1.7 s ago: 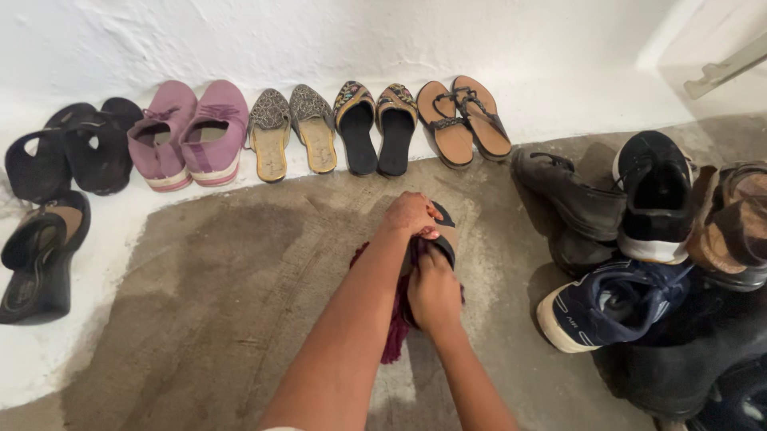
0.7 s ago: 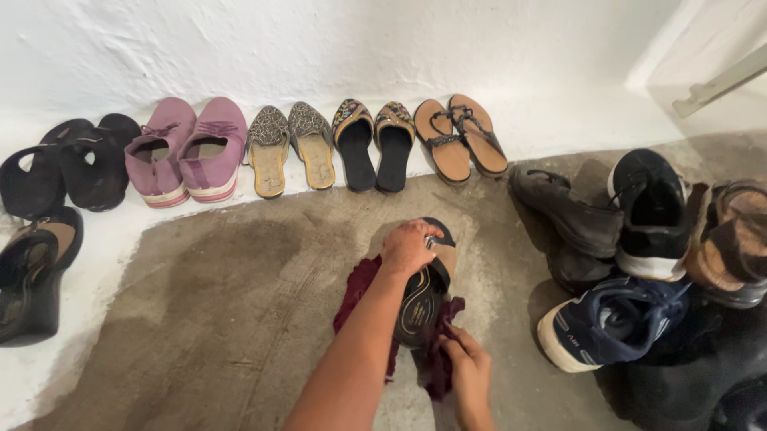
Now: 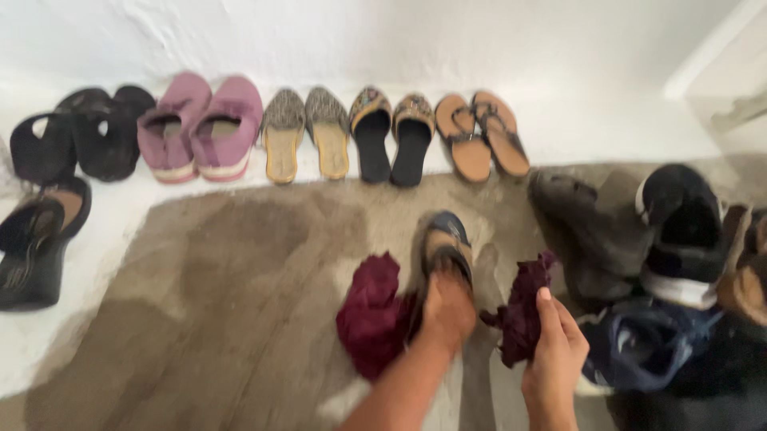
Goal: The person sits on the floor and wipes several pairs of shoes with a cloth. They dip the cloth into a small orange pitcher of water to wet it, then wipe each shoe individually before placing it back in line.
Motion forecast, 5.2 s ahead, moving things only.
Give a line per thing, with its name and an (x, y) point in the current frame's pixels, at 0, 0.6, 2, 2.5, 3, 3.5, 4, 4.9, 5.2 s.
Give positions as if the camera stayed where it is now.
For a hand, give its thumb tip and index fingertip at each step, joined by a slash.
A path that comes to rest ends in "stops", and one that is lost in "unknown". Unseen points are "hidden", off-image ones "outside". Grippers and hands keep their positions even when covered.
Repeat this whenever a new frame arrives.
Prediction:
black and tan wedge sandal: (443, 263) (441, 307) (446, 262) (447, 271) (451, 271) (448, 273) (442, 294) (450, 261) (440, 277)
dark maroon rag: (523, 311) (465, 262) (440, 270) (442, 281) (433, 271) (421, 344) (500, 369) (515, 393) (515, 393)
burgundy cloth: (374, 316) (374, 316) (374, 316) (374, 316) (374, 316) (374, 316) (374, 316) (454, 334) (438, 357)
left hand: (469, 295)/(458, 277) (490, 325)/(472, 304) (446, 246)/(440, 241) (441, 247)/(454, 238) (446, 252)/(458, 240) (450, 254)/(453, 237) (452, 256)/(449, 232) (444, 267)/(452, 253) (447, 266)/(450, 243)
right hand: (545, 296)/(536, 290) (456, 283)/(452, 278) (422, 307)/(431, 284) (421, 311)/(430, 294) (419, 286)/(428, 268) (424, 271)/(429, 264) (493, 382)/(500, 365) (406, 295)/(432, 277) (401, 348)/(426, 315)

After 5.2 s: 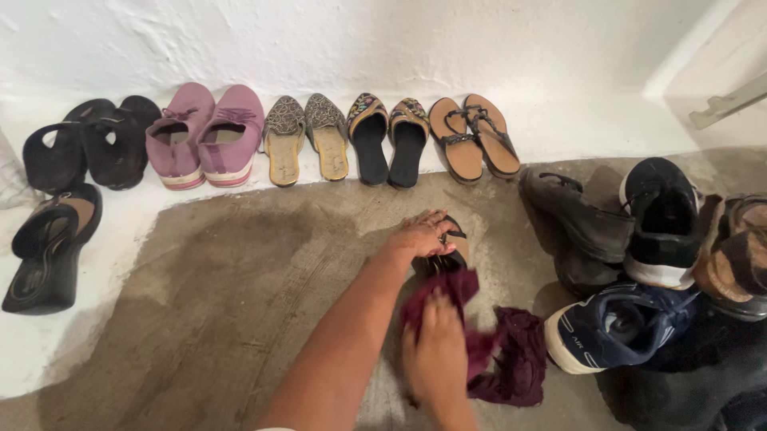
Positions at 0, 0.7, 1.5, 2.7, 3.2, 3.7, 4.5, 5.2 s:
black and tan wedge sandal: (443, 261) (447, 266) (431, 248) (410, 249) (425, 271) (388, 287) (393, 265) (396, 254)
burgundy cloth: (446, 317) (441, 331) (502, 327) (405, 345) (537, 264) (462, 285) (489, 266) (496, 249)
left hand: (450, 250)/(451, 228) (454, 247)/(455, 230) (457, 265)/(439, 249) (406, 243)/(413, 246) (459, 302)/(442, 284) (449, 304)/(451, 290) (436, 277)/(440, 267) (434, 270)/(436, 254)
right hand: (410, 321)/(433, 290) (424, 358)/(438, 320) (531, 299)/(531, 292) (409, 351)/(409, 331) (597, 229)/(575, 214) (389, 282)/(392, 273) (437, 257)/(445, 235) (460, 238)/(475, 215)

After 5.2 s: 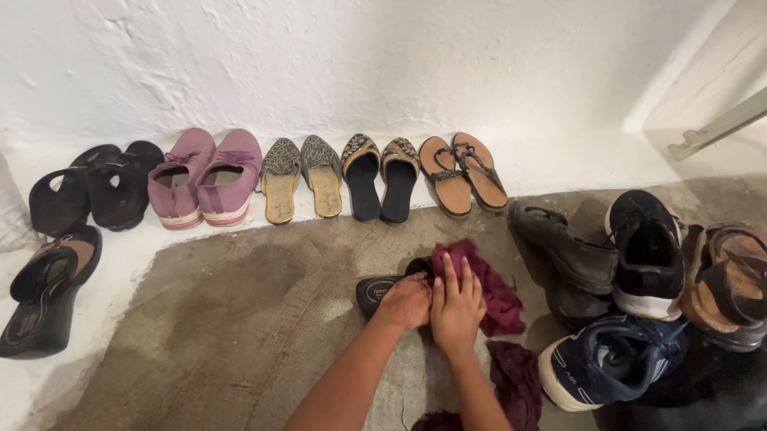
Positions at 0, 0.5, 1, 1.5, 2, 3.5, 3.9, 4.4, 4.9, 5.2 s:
black and tan wedge sandal: (389, 293) (419, 281) (424, 293) (416, 277) (412, 285) (420, 295) (431, 312) (313, 191) (114, 263) (101, 271)
black and tan wedge sandal: (49, 291) (49, 291) (49, 291) (49, 291) (49, 291) (49, 291) (49, 291) (19, 275) outside outside
burgundy cloth: (482, 287) (489, 302) (422, 330) (450, 330) (452, 339) (420, 306) (441, 390) hidden hidden hidden
left hand: (427, 309)/(429, 293) (450, 287)/(439, 294) (431, 260)/(426, 255) (431, 266)/(427, 263) (426, 268)/(414, 265) (428, 287)/(429, 259) (417, 283)/(426, 257) (316, 161)/(332, 135) (61, 296)/(35, 251) (37, 308)/(44, 267)
right hand: (448, 277)/(461, 254) (516, 305)/(533, 287) (410, 333)/(418, 310) (405, 284)/(413, 280) (414, 290)/(422, 279) (414, 303)/(419, 297) (456, 420)/(449, 409) (246, 250)/(301, 185) (85, 330)/(126, 276) (65, 332)/(111, 278)

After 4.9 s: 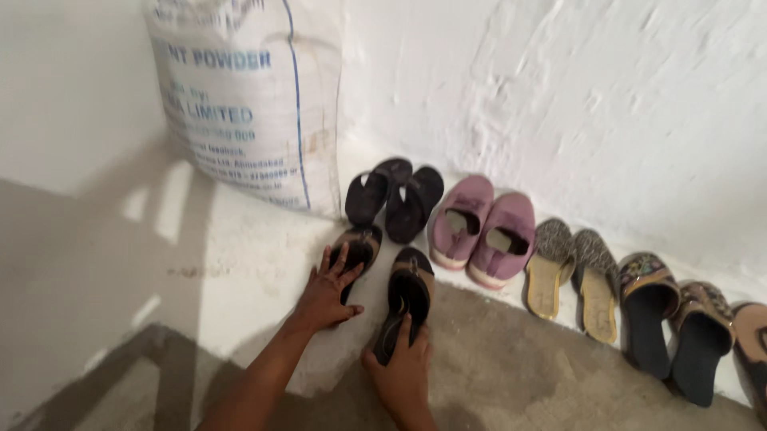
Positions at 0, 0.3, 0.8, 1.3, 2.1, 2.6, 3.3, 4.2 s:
black and tan wedge sandal: (405, 302) (387, 299) (384, 299) (376, 290) (366, 315) stops
black and tan wedge sandal: (348, 263) (343, 272) (336, 273) (329, 270) (384, 331) stops
left hand: (359, 308)/(359, 260) (340, 309)/(357, 275) (338, 307)/(353, 275) (324, 307)/(343, 276) (654, 258)/(687, 223) outside outside outside
right hand: (368, 356)/(410, 321) (348, 342)/(394, 311) (334, 334)/(388, 315) (327, 328)/(378, 312) outside unknown

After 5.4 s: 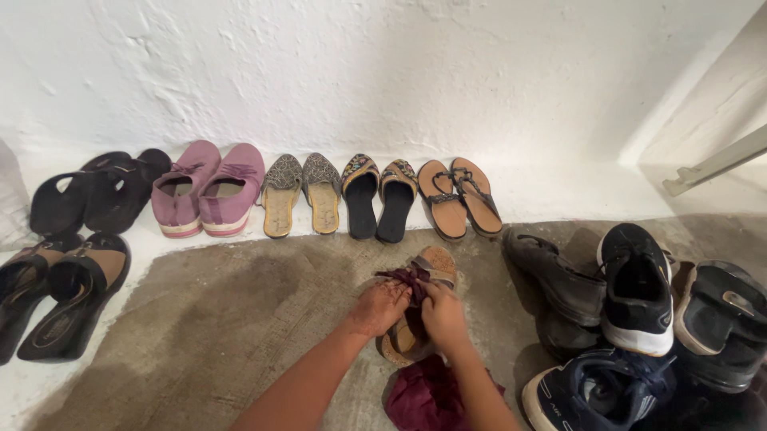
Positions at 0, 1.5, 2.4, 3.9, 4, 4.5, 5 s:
dark maroon rag: (410, 280) (446, 299) (458, 312) (492, 304) (484, 301) (425, 325) (421, 325)
brown strappy cork sandal: (417, 306) (411, 323) (415, 324) (425, 329) (425, 334) (420, 337) (413, 354)
left hand: (409, 295)/(406, 289) (412, 338)/(418, 283) (418, 341)/(423, 285) (398, 304)/(365, 289) (405, 290)/(384, 273) (445, 303)/(452, 293) (444, 315)/(445, 295)
right hand: (427, 295)/(420, 275) (450, 327)/(448, 306) (458, 337)/(459, 311) (510, 300)/(510, 286) (484, 306)/(498, 288) (424, 329)/(425, 328) (423, 340)/(420, 337)

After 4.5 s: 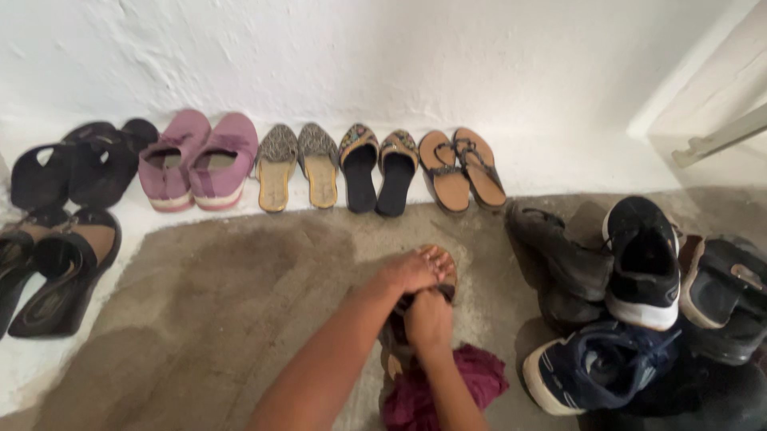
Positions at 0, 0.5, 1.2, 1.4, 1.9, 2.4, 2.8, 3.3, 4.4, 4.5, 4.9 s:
dark maroon rag: (422, 297) (418, 297) (476, 289) (403, 325) (416, 298) (443, 319) (444, 339) (427, 264) (423, 268) (424, 273) (490, 307)
brown strappy cork sandal: (417, 309) (410, 326) (423, 300) (415, 289) (417, 270) (421, 281) (418, 287) (416, 284) (406, 322) (406, 325) (410, 306)
left hand: (443, 275)/(449, 265) (441, 287)/(442, 267) (425, 269)/(409, 233) (424, 263)/(411, 231) (431, 267)/(437, 247) (433, 278)/(436, 254) (431, 281)/(435, 259) (419, 272)/(424, 260) (417, 299)/(415, 279) (415, 295)/(415, 278) (416, 280)/(424, 266)
right hand: (422, 301)/(422, 300) (420, 312)/(417, 309) (463, 304)/(465, 285) (410, 333)/(402, 318) (412, 320)/(412, 304) (456, 324)/(457, 313) (418, 356)/(441, 332) (439, 282)/(444, 271) (424, 250)/(422, 232) (424, 254)/(422, 240) (489, 305)/(506, 288)

